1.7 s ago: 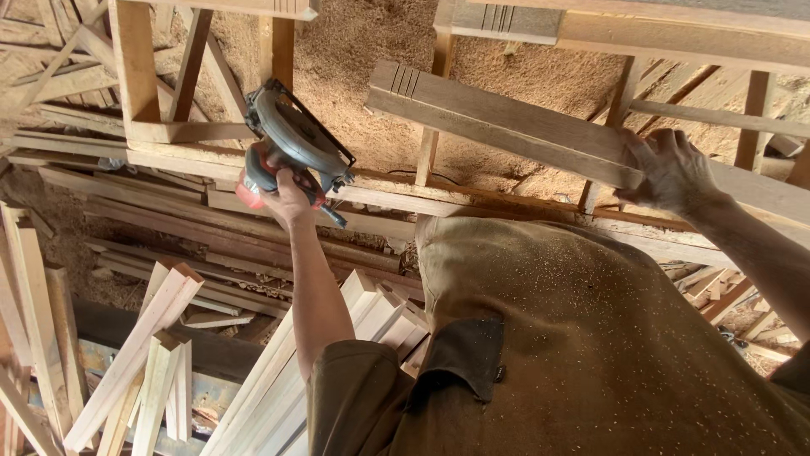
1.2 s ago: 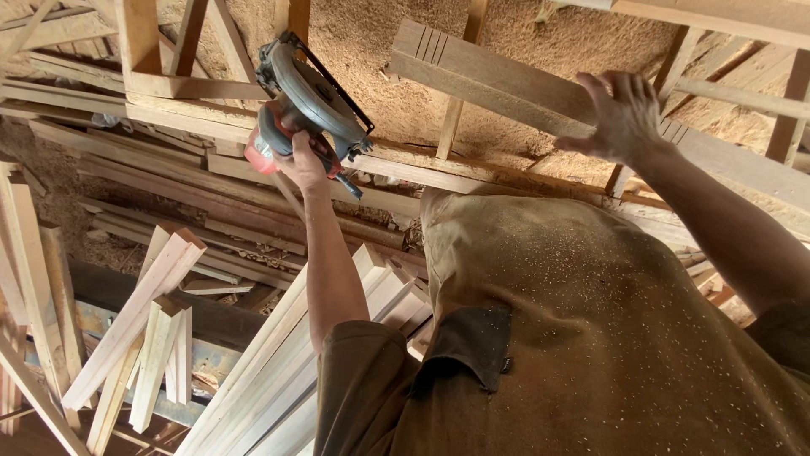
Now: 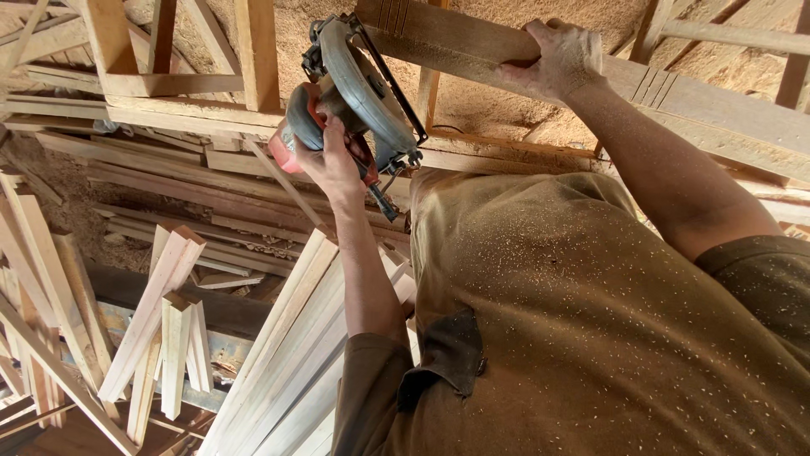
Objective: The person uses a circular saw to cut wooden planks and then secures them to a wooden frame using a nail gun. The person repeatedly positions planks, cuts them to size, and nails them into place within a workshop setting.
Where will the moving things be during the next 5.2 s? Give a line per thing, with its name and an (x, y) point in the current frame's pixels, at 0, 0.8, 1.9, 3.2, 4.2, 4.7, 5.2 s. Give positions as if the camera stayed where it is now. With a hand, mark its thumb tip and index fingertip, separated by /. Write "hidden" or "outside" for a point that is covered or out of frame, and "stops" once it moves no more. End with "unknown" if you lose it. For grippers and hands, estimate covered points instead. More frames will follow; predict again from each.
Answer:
circular saw: (351, 108) (358, 109) (349, 97) (322, 124) (347, 111) (345, 100) (347, 93)
light tan grooved plank: (620, 89) (621, 87) (634, 101) (660, 29) (613, 80) (630, 93) (664, 100)
left hand: (332, 121)/(314, 97) (335, 124)/(314, 101) (321, 110)/(299, 89) (304, 148)/(274, 114) (325, 131)/(308, 106) (317, 120)/(296, 94) (317, 112)/(298, 86)
right hand: (496, 75)/(524, 27) (490, 79)/(519, 35) (493, 83)/(521, 49) (602, 73)/outside (468, 57)/(485, 9) (468, 64)/(488, 18) (471, 75)/(495, 21)

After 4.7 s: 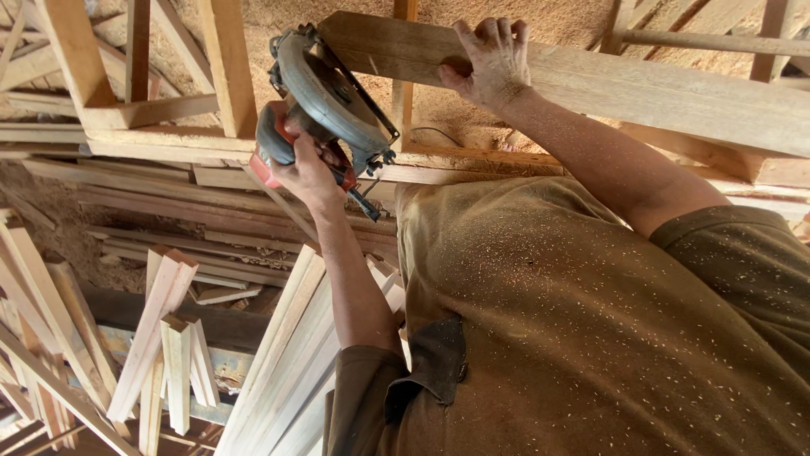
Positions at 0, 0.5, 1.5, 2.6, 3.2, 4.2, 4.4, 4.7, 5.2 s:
circular saw: (323, 111) (324, 104) (261, 129) (259, 121) (237, 142) (275, 130) stops
light tan grooved plank: (595, 86) (626, 91) (598, 63) (594, 35) outside (767, 24) outside (747, 113) (652, 116)
left hand: (297, 133)/(274, 109) (296, 126)/(275, 101) (249, 140)/(241, 132) (243, 119)/(226, 111) (205, 125)/(180, 114) (267, 142)/(246, 123) (263, 142)/(242, 126) (265, 143)/(250, 127) (260, 147)/(231, 125)
right hand: (440, 67)/(456, 21) (443, 77)/(462, 23) (487, 67)/outside (590, 80)/(587, 0) (586, 66)/outside unknown

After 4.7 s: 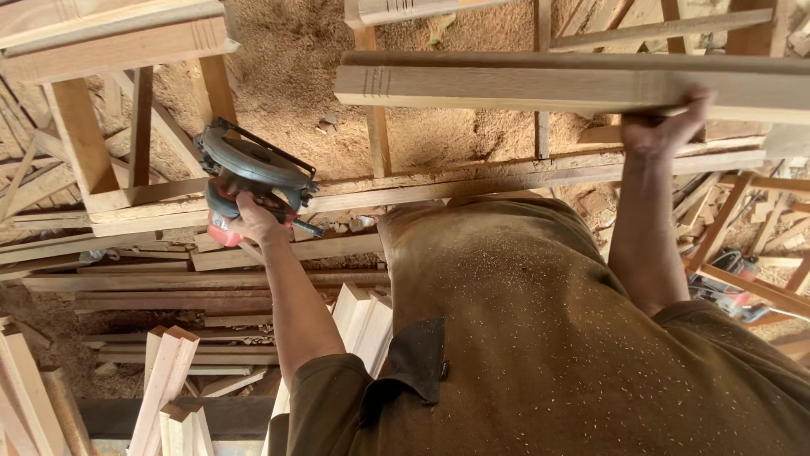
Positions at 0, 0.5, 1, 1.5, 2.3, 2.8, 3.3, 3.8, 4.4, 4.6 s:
circular saw: (253, 177) (252, 177) (271, 166) (300, 146) (305, 133) (300, 123) (287, 101) (273, 138) (307, 139) (314, 133)
light tan grooved plank: (633, 86) (564, 107) (535, 107) (532, 108) (535, 107) (544, 105) (546, 96) (544, 88) (529, 78) (529, 85)
left hand: (245, 191)/(232, 183) (240, 194)/(215, 182) (256, 187)/(230, 165) (286, 167)/(263, 143) (287, 157)/(266, 136) (280, 146)/(255, 121) (267, 117)/(249, 97) (257, 166)/(221, 137) (292, 161)/(267, 139) (297, 154)/(274, 132)
right hand: (693, 74)/(680, 70) (506, 131)/(521, 63) (444, 126)/(448, 64) (437, 127)/(441, 66) (440, 127)/(442, 71) (446, 124)/(449, 68) (449, 119)/(452, 60) (473, 92)/(467, 51) (439, 108)/(427, 32) (442, 111)/(428, 40)

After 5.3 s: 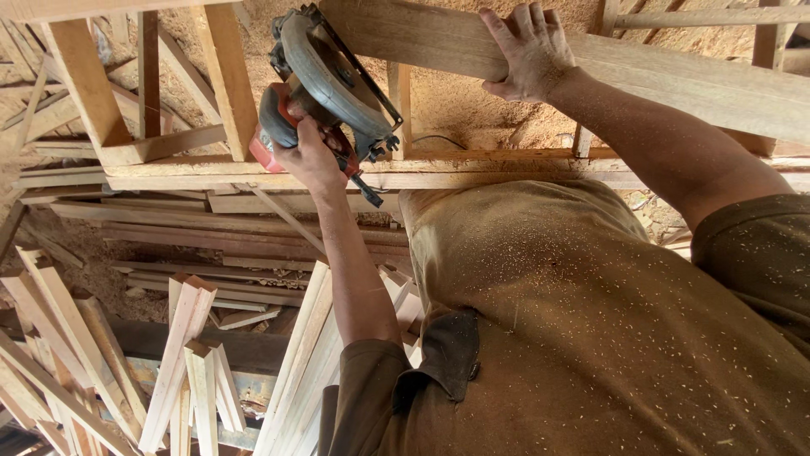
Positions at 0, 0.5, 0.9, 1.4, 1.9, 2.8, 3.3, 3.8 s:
circular saw: (327, 95) (304, 63) (264, 118) (248, 141) (258, 157) (256, 165) (261, 152) (245, 146)
light tan grooved plank: (595, 70) (601, 62) (589, 52) (585, 48) (638, 78) (653, 87) (662, 80) (564, 25)
left hand: (304, 119)/(283, 91) (279, 80)/(273, 69) (240, 143)/(215, 122) (239, 166)/(216, 153) (254, 176)/(233, 160) (254, 180)/(224, 165) (255, 172)/(228, 153) (251, 166)/(232, 149)
right hand: (487, 90)/(482, 5) (488, 88)/outside (492, 86)/outside (502, 85)/outside (575, 115)/(597, 35) (595, 94)/(639, 74) (620, 51)/(646, 59) outside/(597, 14)

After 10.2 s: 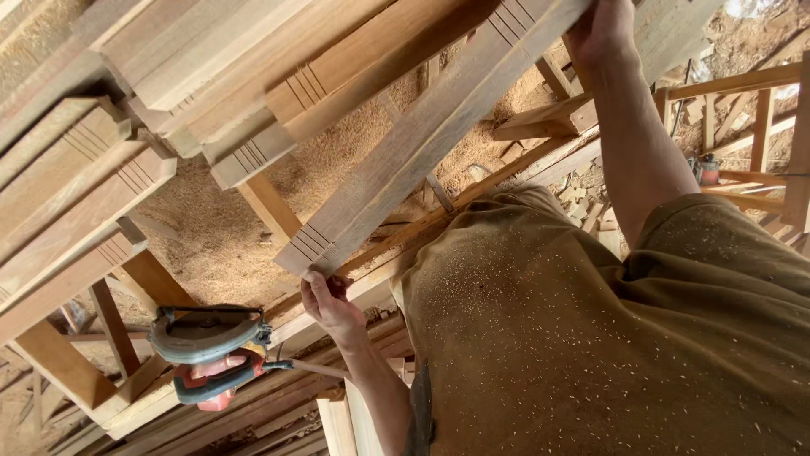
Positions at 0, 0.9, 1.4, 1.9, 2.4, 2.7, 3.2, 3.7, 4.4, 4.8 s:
circular saw: (213, 355) (213, 355) (213, 355) (213, 355) (213, 355) (213, 355) (194, 342) (185, 342) (191, 342) (205, 330)
grayish grooved plank: (449, 114) (450, 143) (450, 151) (450, 151) (450, 151) (450, 151) (404, 160) (372, 181) (347, 188) (356, 188)
orange-brown grooved plank: (386, 51) (386, 51) (386, 51) (436, 92) (482, 65) (506, 50) (441, 72) stops
left hand: (311, 273)/(319, 267) (238, 268)/(244, 268) (293, 271)/(297, 269) (304, 295)/(310, 293) (312, 273)/(315, 272) (308, 280)/(311, 277) (185, 365)/(171, 386) (188, 358)/(166, 358) (188, 363)/(177, 356) (199, 348)/(189, 341)
right hand: outside (492, 140)/(496, 161) (430, 93)/(429, 49) (426, 106)/(402, 78) unknown

